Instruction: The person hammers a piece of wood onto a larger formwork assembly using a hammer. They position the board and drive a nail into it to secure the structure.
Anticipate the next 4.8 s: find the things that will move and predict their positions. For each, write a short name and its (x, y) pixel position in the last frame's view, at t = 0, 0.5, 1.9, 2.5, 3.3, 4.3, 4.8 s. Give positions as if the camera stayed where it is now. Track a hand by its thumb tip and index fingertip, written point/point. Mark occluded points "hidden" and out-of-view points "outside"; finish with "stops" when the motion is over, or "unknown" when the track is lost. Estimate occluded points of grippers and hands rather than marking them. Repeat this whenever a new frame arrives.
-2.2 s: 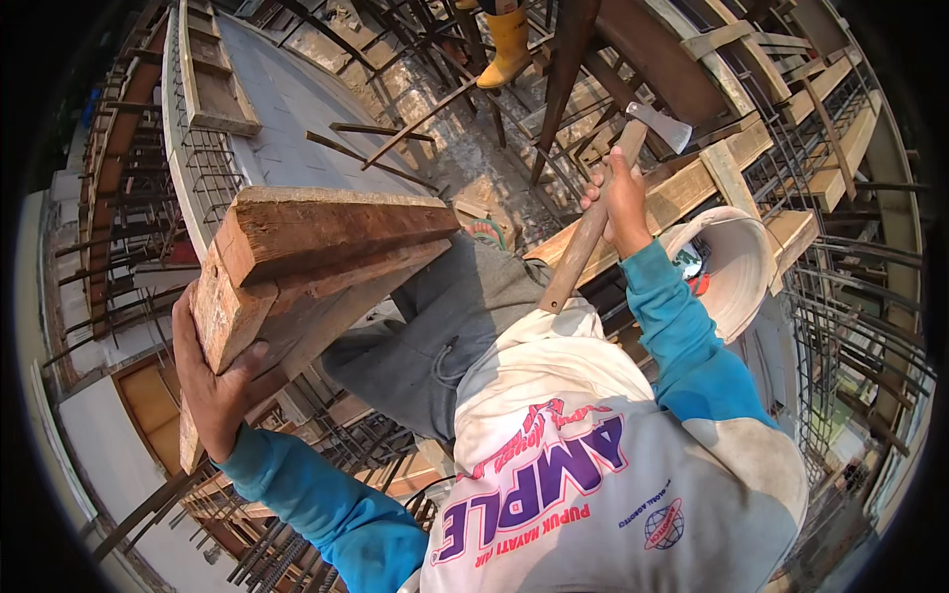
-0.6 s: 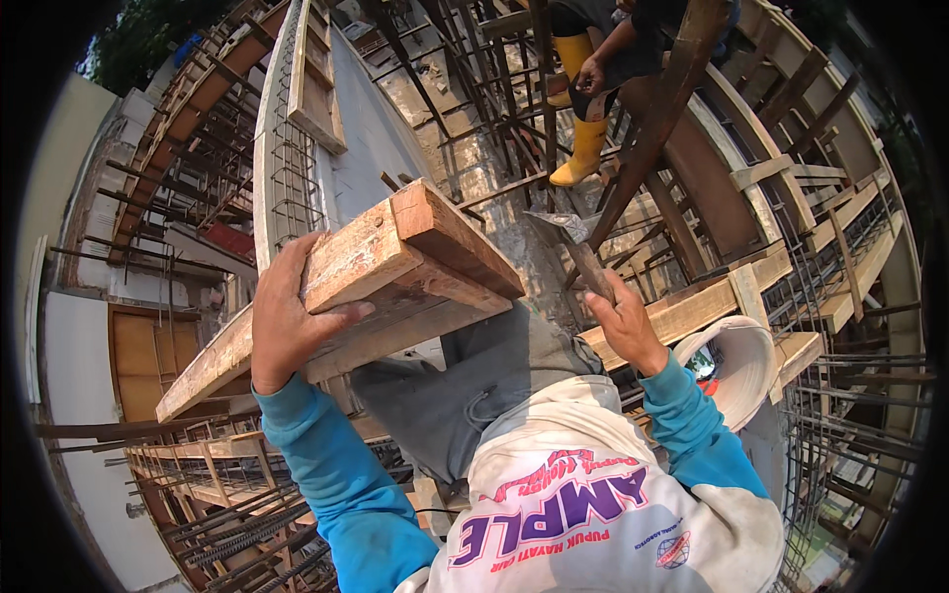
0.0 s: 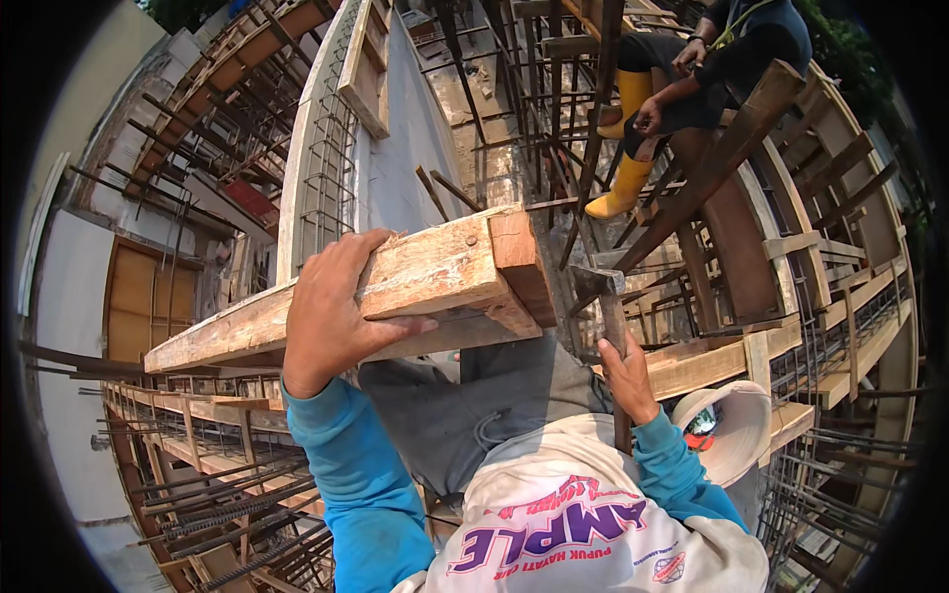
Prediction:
wooden formwork panel: (389, 304) (402, 292) (395, 300) (402, 317) (424, 295) (400, 289) (416, 304)
wooden-handled hatchet hammer: (611, 319) (629, 292) (630, 298) (640, 330) (650, 263) (737, 317) (621, 306)
left hand: (433, 329)/(390, 236) (427, 325)/(388, 235) (426, 326)/(384, 238) (420, 312)/(384, 228) (397, 260)/(383, 195) (406, 232)/(388, 177) (366, 284)/(365, 207)
right hand: (604, 342)/(601, 332) (610, 317)/(608, 306) (596, 344)/(596, 319) (582, 373)/(585, 347) (611, 323)/(602, 309) (652, 344)/(638, 328) (593, 313)/(603, 310)

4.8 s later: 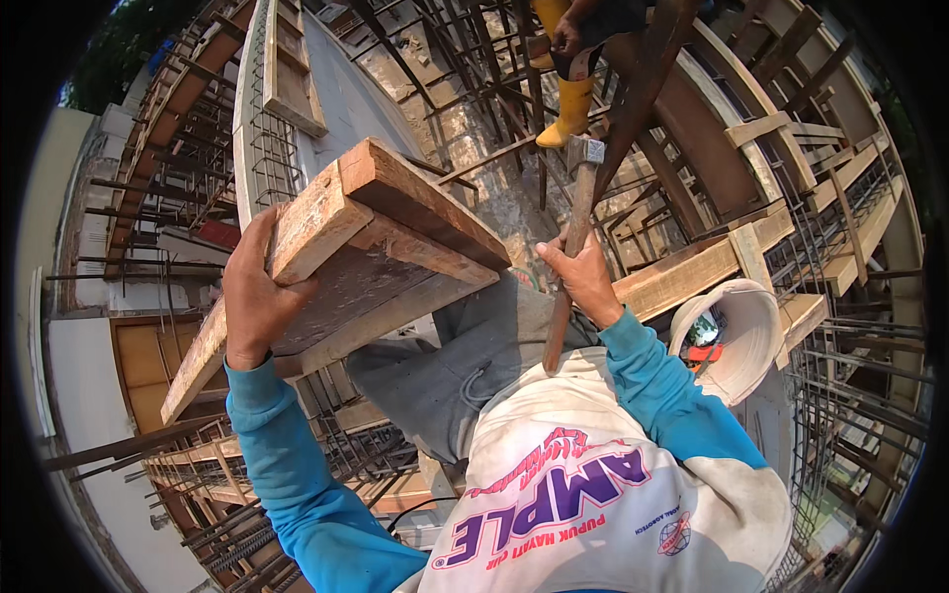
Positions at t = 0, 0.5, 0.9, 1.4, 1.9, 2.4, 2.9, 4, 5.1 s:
wooden formwork panel: (353, 282) (346, 257) (378, 238) (382, 233) (369, 227) (372, 239) (367, 244) (380, 237) (381, 246)
wooden-handled hatchet hammer: (577, 230) (524, 192) (547, 198) (551, 224) (547, 204) (554, 164) (626, 170) (545, 231) (590, 245)
left hand: (302, 276)/(280, 206) (304, 267)/(274, 198) (350, 224)/(320, 154) (337, 190)/(319, 134) (344, 175)/(325, 127) (340, 196)/(312, 143) (337, 197)/(317, 147) (337, 217)/(311, 152) (316, 252)/(295, 186)
right hand: (547, 243)/(561, 238) (474, 241)/(483, 195) (539, 220)/(554, 207) (538, 249)/(536, 249) (534, 235)/(533, 224) (541, 219)/(531, 205) (575, 230)/(568, 229) (562, 240)/(556, 258) (572, 274)/(571, 283)

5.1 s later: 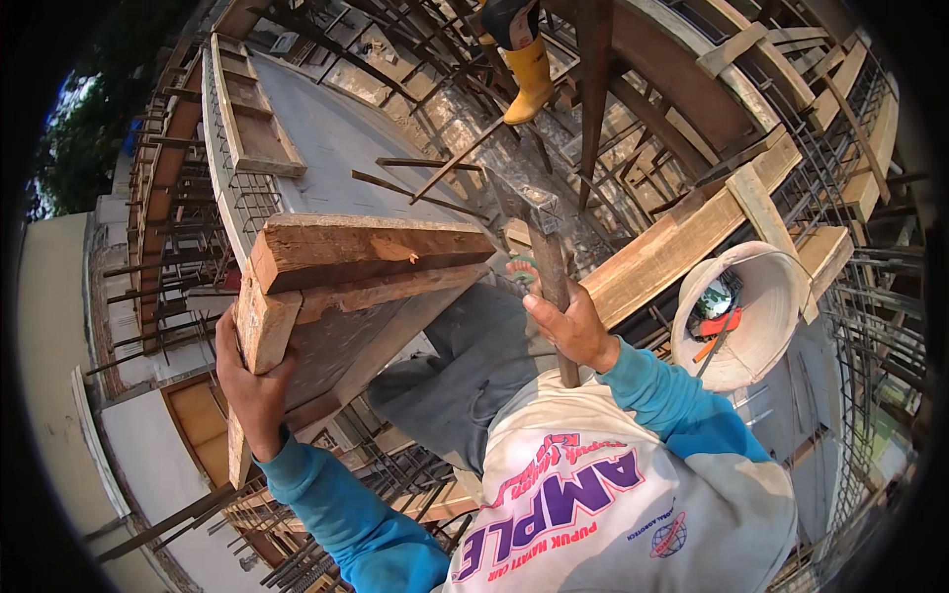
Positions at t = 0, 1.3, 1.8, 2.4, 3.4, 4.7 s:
wooden formwork panel: (338, 326) (331, 339) (339, 348) (335, 343) (332, 343) (331, 356)
wooden-handled hatchet hammer: (546, 259) (460, 274) (466, 286) (478, 287) (474, 289) (534, 208)
left hand: (284, 352)/(246, 304) (296, 340)/(249, 298) (296, 344)/(252, 301) (295, 333)/(253, 296) (294, 335)/(250, 296) (292, 350)/(245, 314)
right hand: (530, 299)/(535, 303) (471, 334)/(479, 337) (469, 328)/(477, 321) (481, 345)/(490, 341) (472, 348)/(490, 355) (474, 361)/(492, 354)

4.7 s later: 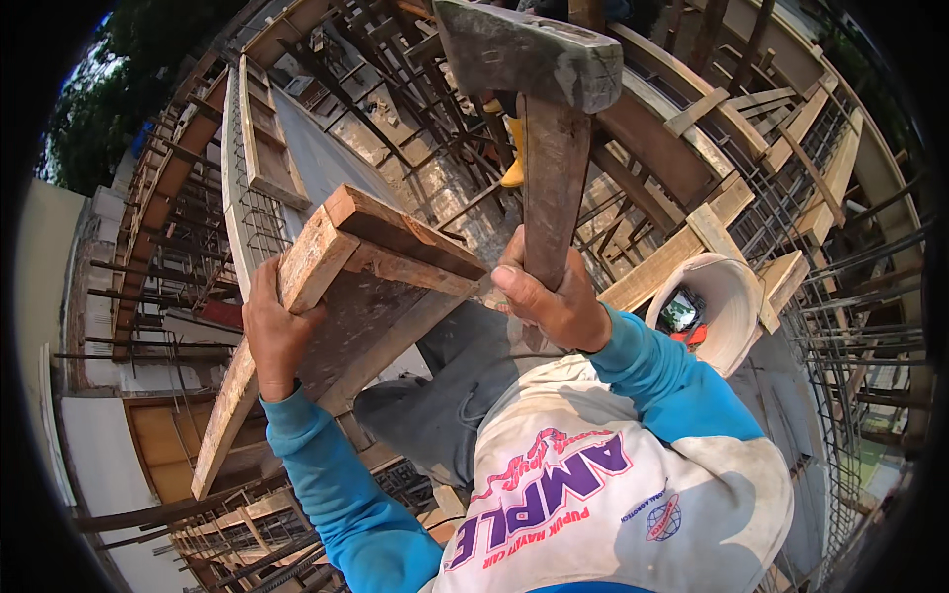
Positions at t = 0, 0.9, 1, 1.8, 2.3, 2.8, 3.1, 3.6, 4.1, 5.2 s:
wooden formwork panel: (351, 314) (349, 312) (353, 309) (351, 310) (351, 311) (342, 317) (337, 318) (303, 339) (297, 341) (341, 321)
wooden-handled hatchet hammer: (552, 170) (468, 275) (477, 265) (535, 260) (483, 258) (655, 168) (480, 266) (509, 263) (516, 274) (508, 190)
left hand: (315, 303)/(284, 257) (319, 301)/(288, 257) (320, 294)/(289, 250) (313, 306)/(283, 262) (321, 295)/(291, 252) (325, 306)/(289, 256) (328, 304)/(291, 256) (332, 306)/(296, 261) (339, 307)/(298, 259) (344, 279)/(305, 241)
right hand: (502, 278)/(512, 284) (472, 324)/(478, 333) (479, 311)/(483, 313) (535, 304)/(523, 305) (492, 306)/(502, 284) (575, 229)/(560, 212) (487, 319)/(495, 316) (500, 311)/(508, 317) (503, 321)/(509, 327) (514, 302)/(506, 286)

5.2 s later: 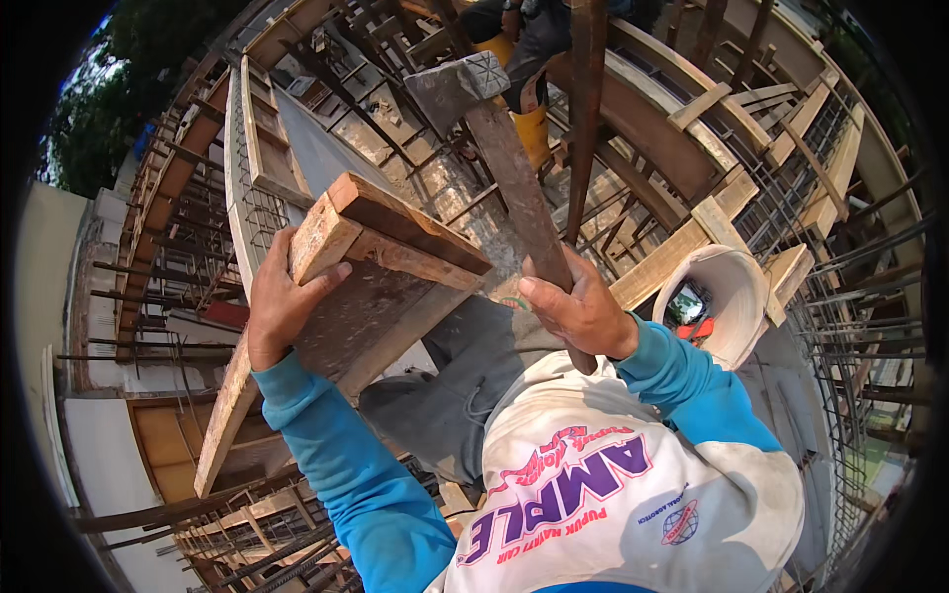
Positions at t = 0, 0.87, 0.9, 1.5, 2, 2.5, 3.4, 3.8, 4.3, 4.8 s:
wooden formwork panel: (344, 314) (326, 326) (328, 324) (290, 337) (274, 338) (278, 345) (272, 352) (272, 327) (277, 323) (282, 340)
wooden-handled hatchet hammer: (512, 178) (621, 188) (623, 199) (526, 277) (528, 279) (535, 292) (537, 308) (529, 291) (531, 293) (538, 306)
left hand: (347, 270)/(308, 234) (355, 275)/(312, 238) (356, 276)/(313, 239) (316, 238)/(258, 232) (327, 237)/(251, 230) (339, 244)/(310, 232) (354, 265)/(266, 242) (335, 250)/(251, 243) (336, 250)/(267, 232) (347, 271)/(318, 260)
right hand: (520, 290)/(512, 275) (541, 245)/(544, 252) (539, 245)/(542, 253) (517, 312)/(525, 313) (522, 308)/(534, 312) (526, 306)/(535, 309) (526, 302)/(528, 308) stops

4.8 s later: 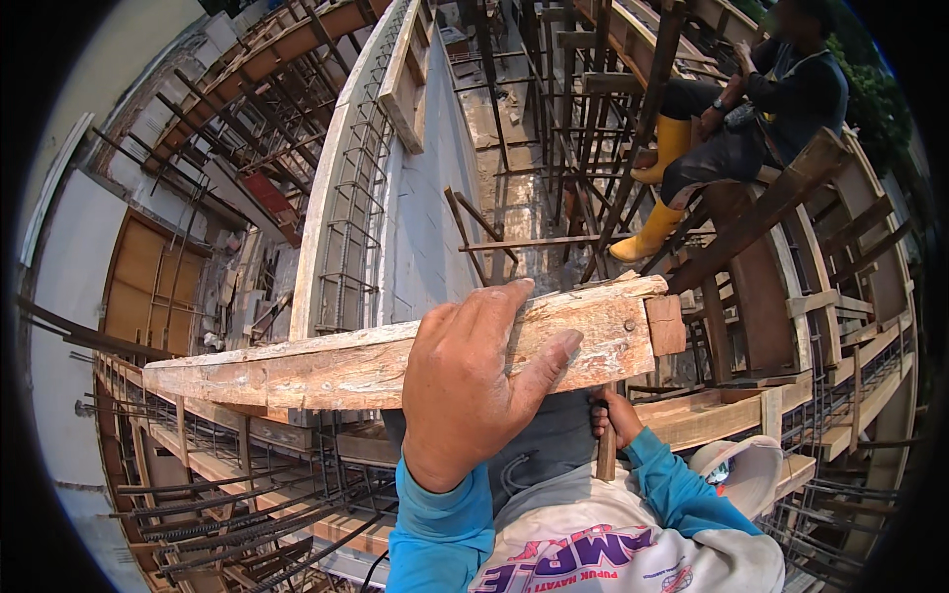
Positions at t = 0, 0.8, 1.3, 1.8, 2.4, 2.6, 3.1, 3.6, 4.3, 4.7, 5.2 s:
wooden formwork panel: (415, 360) (449, 379) (476, 390) (476, 351) (538, 319) (542, 338) (496, 321) (474, 295) (460, 319) (466, 316) (473, 314)
wooden-handled hatchet hammer: (608, 403) hidden hidden hidden (617, 377) (645, 350) (616, 369) (619, 356) (657, 337) (621, 353) (745, 443)
left hand: (572, 341)/(524, 292) (596, 448)/(596, 332) (575, 491)/(571, 386) (582, 473)/(520, 301) (557, 354)/(520, 231) (550, 349)/(501, 239) (534, 261)/(497, 202) (549, 223)/(512, 182) (533, 233)/(495, 190) (540, 240)/(496, 186) (540, 232)/(499, 181)
right hand: (597, 391)/(594, 400) (608, 391)/(602, 400) (626, 407)/(620, 415) (614, 405)/(611, 412) (600, 399)/(593, 393) (634, 393)/(637, 372) (603, 412)/(608, 397) (607, 389)/(609, 380) (626, 402)/(624, 400) (607, 384)/(609, 389) (652, 404)/(653, 395)

